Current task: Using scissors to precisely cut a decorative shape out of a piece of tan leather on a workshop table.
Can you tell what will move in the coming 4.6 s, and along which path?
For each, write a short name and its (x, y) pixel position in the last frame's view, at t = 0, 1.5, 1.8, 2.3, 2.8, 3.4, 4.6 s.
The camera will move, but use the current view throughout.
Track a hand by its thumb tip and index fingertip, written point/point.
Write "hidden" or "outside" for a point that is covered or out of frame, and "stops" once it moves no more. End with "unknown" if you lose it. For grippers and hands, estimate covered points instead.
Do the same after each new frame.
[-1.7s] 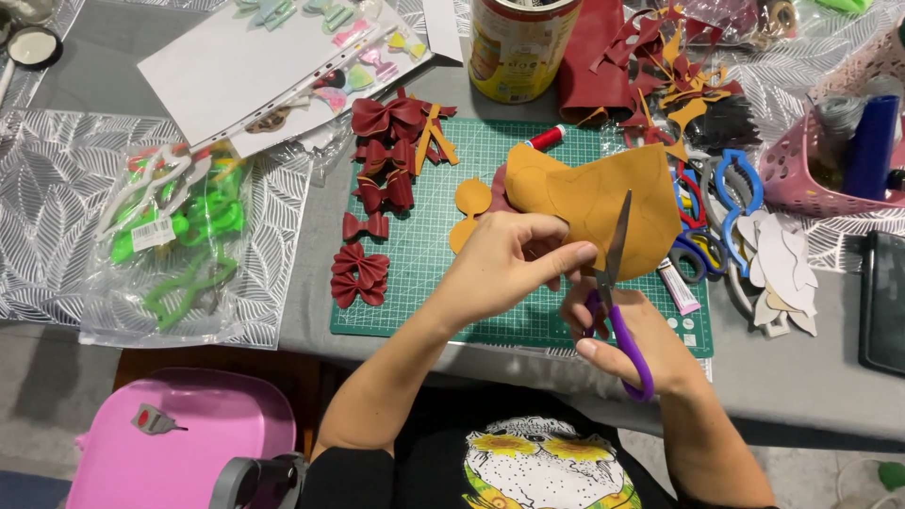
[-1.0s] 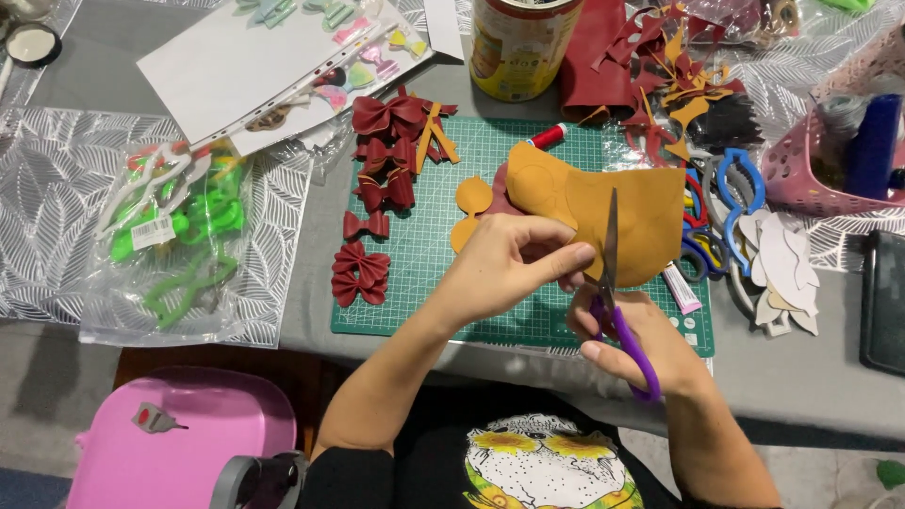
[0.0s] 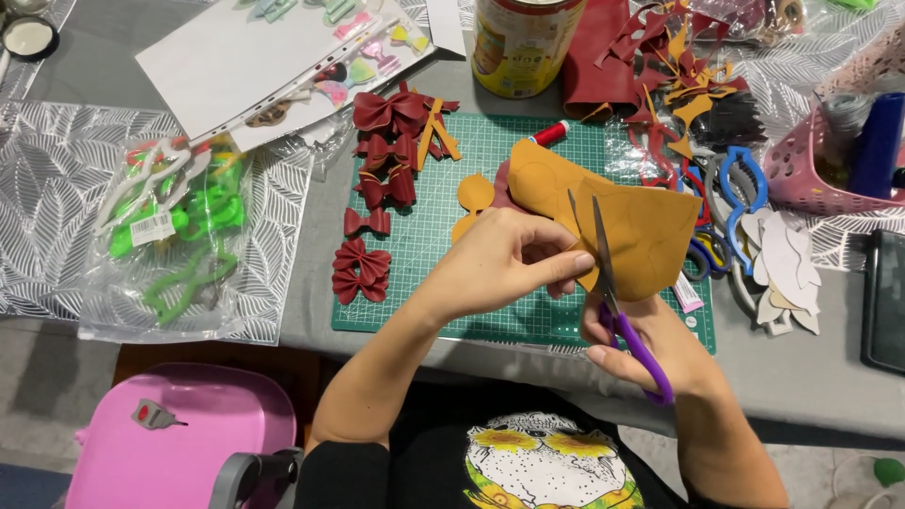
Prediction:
left hand: (587, 259)/(588, 272) (589, 263)/(590, 280) (591, 242)/(589, 250) (591, 242)/(581, 254) (590, 243)/(582, 254) (595, 228)/(594, 232) (601, 225)/(603, 238)
right hand: (579, 358)/(598, 356) (585, 349)/(611, 349) (579, 342)/(599, 343) (553, 334)/(570, 324) (559, 328)/(576, 326) (550, 335)/(560, 327) (554, 328)/(564, 336)

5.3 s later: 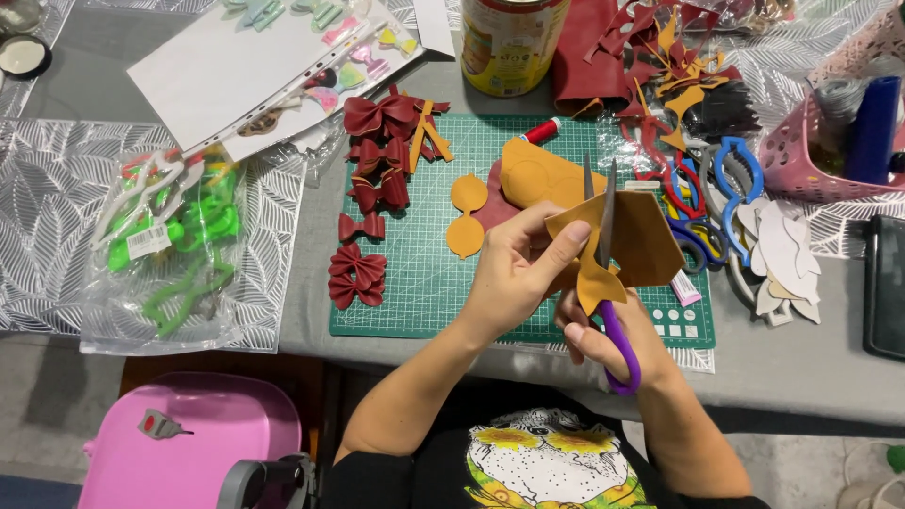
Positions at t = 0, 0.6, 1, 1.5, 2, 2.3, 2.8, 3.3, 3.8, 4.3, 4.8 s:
purple-handled scissors: (604, 294) (606, 288) (607, 288) (607, 293) (643, 252) (636, 233) (642, 236) (586, 300) (583, 300) (588, 301) (593, 309)
tan leather piece with traced outline: (622, 238) (620, 247) (612, 245) (610, 256) (547, 280) stops
small tan leather bow cutout: hidden hidden hidden hidden (564, 259) (555, 241) (556, 238) (550, 234) (553, 241) stops
left hand: (586, 228)/(587, 240) (592, 228)/(592, 241) (587, 231)/(587, 251) (587, 249)/(587, 262) (585, 262)/(572, 263) (558, 233)/(568, 231) (580, 248)/(573, 238) (574, 240)/(572, 238) (570, 243)/(563, 251) (572, 248)/(565, 251) (574, 253)/(568, 253)
right hand: (559, 330)/(572, 339) (554, 330)/(560, 307) (574, 334)/(588, 335) (575, 338)/(600, 350) (596, 288)/(605, 292) (591, 263)/(592, 265) (594, 257)/(596, 259) (555, 356)/(558, 324) (544, 356)/(555, 319) (554, 350)/(567, 333) (557, 351)/(580, 345)

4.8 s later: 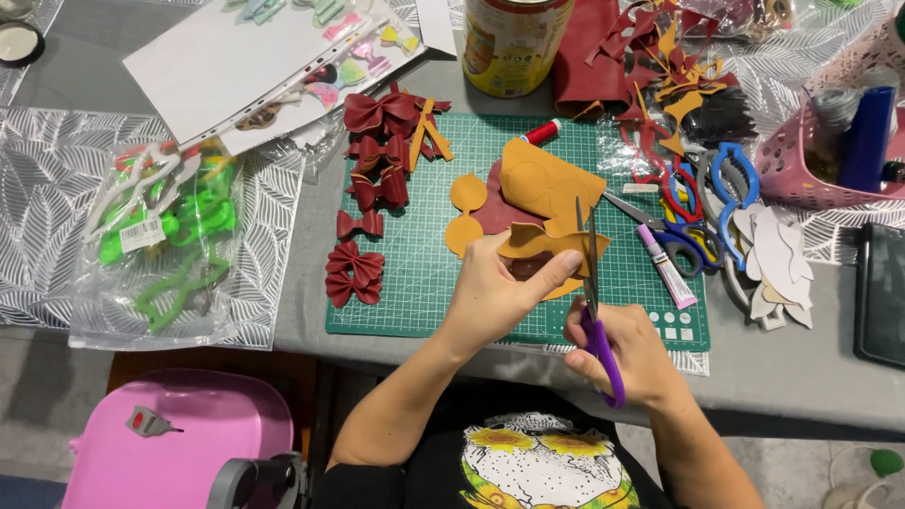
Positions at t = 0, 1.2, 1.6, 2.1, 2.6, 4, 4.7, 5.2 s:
purple-handled scissors: (593, 311) (594, 305) (593, 306) (596, 310) (600, 311) (535, 214) (629, 105) (616, 143)
small tan leather bow cutout: (556, 246) (582, 261) (581, 264) (582, 266) (582, 268) (454, 192) stops
left hand: (576, 255)/(570, 256) (582, 257)/(589, 267) (579, 259)/(588, 265) (580, 258)/(587, 268) (579, 262)/(583, 274) (466, 235)/(451, 219) (510, 289)/(497, 268) (529, 292)/(506, 249)
right hand: (557, 353)/(579, 347) (564, 361)/(566, 340) (563, 346)/(571, 338) (562, 349)/(576, 349) (568, 353)/(590, 362) (559, 235)/(558, 233) (615, 140)/(625, 114) (603, 180)/(611, 162)

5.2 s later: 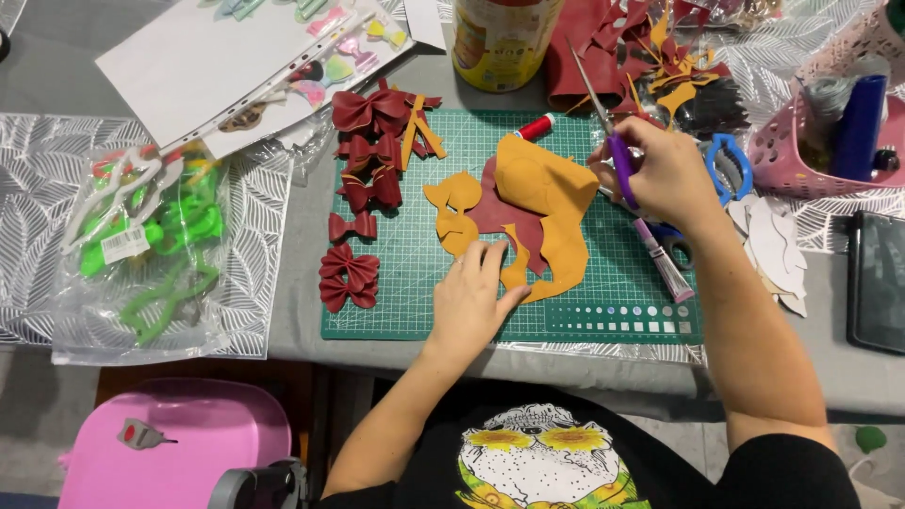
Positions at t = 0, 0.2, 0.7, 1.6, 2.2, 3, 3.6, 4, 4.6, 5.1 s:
purple-handled scissors: (612, 136) (619, 137) (582, 129) (574, 143) (667, 133) (653, 235) (653, 233) (643, 251) (587, 298) (587, 295)
tan leather piece with traced outline: (560, 259) (560, 259) (560, 259) (560, 259) (560, 259) (550, 273) (635, 209) (605, 176) hidden hidden
left hand: (527, 289)/(503, 246) (527, 291)/(504, 247) (529, 298)/(506, 255) (534, 302)/(506, 262) (540, 311)/(519, 284) (540, 239)/(558, 234) (585, 221)/(568, 200) (571, 222)/(556, 240) (588, 217)/(574, 197) (594, 226)/(580, 199)
right hand: (599, 173)/(607, 155) (593, 178)/(605, 163) (574, 162)/(586, 139) (584, 184)/(589, 165) (632, 168)/(649, 158) (618, 264)/(637, 249) (600, 254)/(626, 249) (594, 285)/(604, 282) (561, 346)/(555, 323) (559, 344)/(551, 316)

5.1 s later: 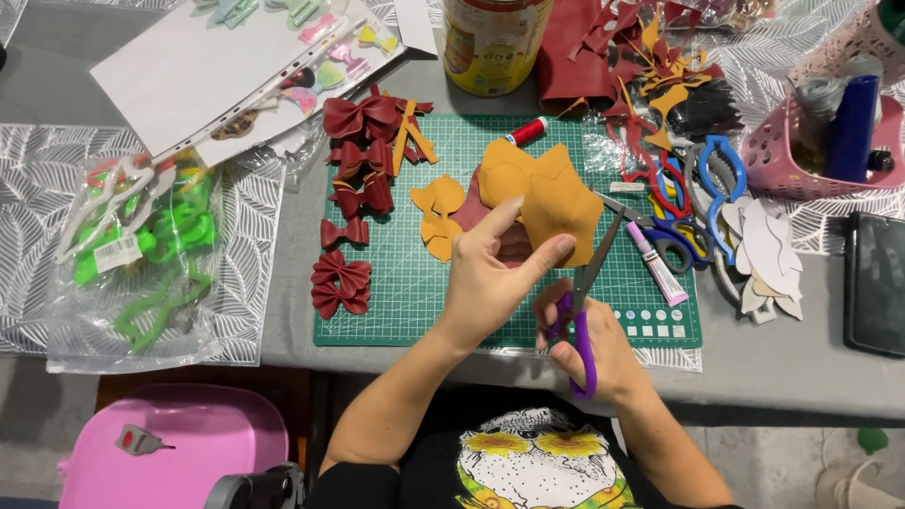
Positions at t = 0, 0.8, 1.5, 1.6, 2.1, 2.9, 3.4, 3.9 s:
purple-handled scissors: (578, 304) (586, 317) (587, 320) (587, 320) (589, 326) (591, 322) (595, 326) (597, 326)
tan leather piece with traced outline: (560, 209) (562, 216) (567, 229) (565, 230) (566, 239) (572, 248) (573, 250) (571, 256)
left hand: (581, 238)/(567, 211) (579, 249)/(563, 195) (570, 269)/(551, 191) (569, 269)/(550, 191) (563, 270)/(555, 192) (569, 281)/(570, 188) (570, 286)/(576, 194) (568, 267)/(555, 211)
right hand: (550, 355)/(544, 325) (553, 363)/(562, 349) (571, 362)/(569, 359) (571, 365)/(573, 360) (577, 377)/(582, 368) (579, 375)/(589, 366) (579, 382)/(603, 369) (580, 378)/(606, 368)

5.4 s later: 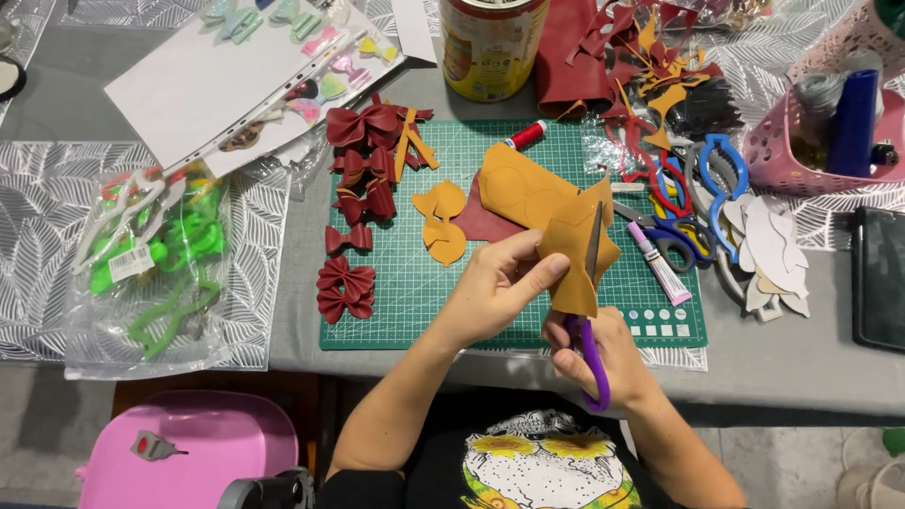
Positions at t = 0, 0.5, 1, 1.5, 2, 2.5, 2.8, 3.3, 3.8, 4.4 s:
tan leather piece with traced outline: (577, 247) (579, 247) (578, 243) (580, 247) (579, 247) (584, 257) (580, 256) (575, 265) (571, 274) (560, 286)
left hand: (563, 259)/(541, 285) (578, 234)/(564, 252) (571, 239)/(576, 248) (572, 246)/(578, 249) (567, 244)/(574, 250) (583, 244)/(584, 251) (580, 241)/(577, 257) (580, 242)/(570, 264) (580, 246)/(562, 273) (574, 254)/(564, 277)
right hand: (548, 356)/(560, 353) (554, 357)/(560, 355) (559, 363)/(548, 350) (561, 366)/(545, 342) (555, 359)/(552, 348) (567, 358)/(554, 334) (563, 349)/(558, 343) (570, 353)/(570, 354) (574, 356)/(582, 360) (571, 365)/(588, 373)

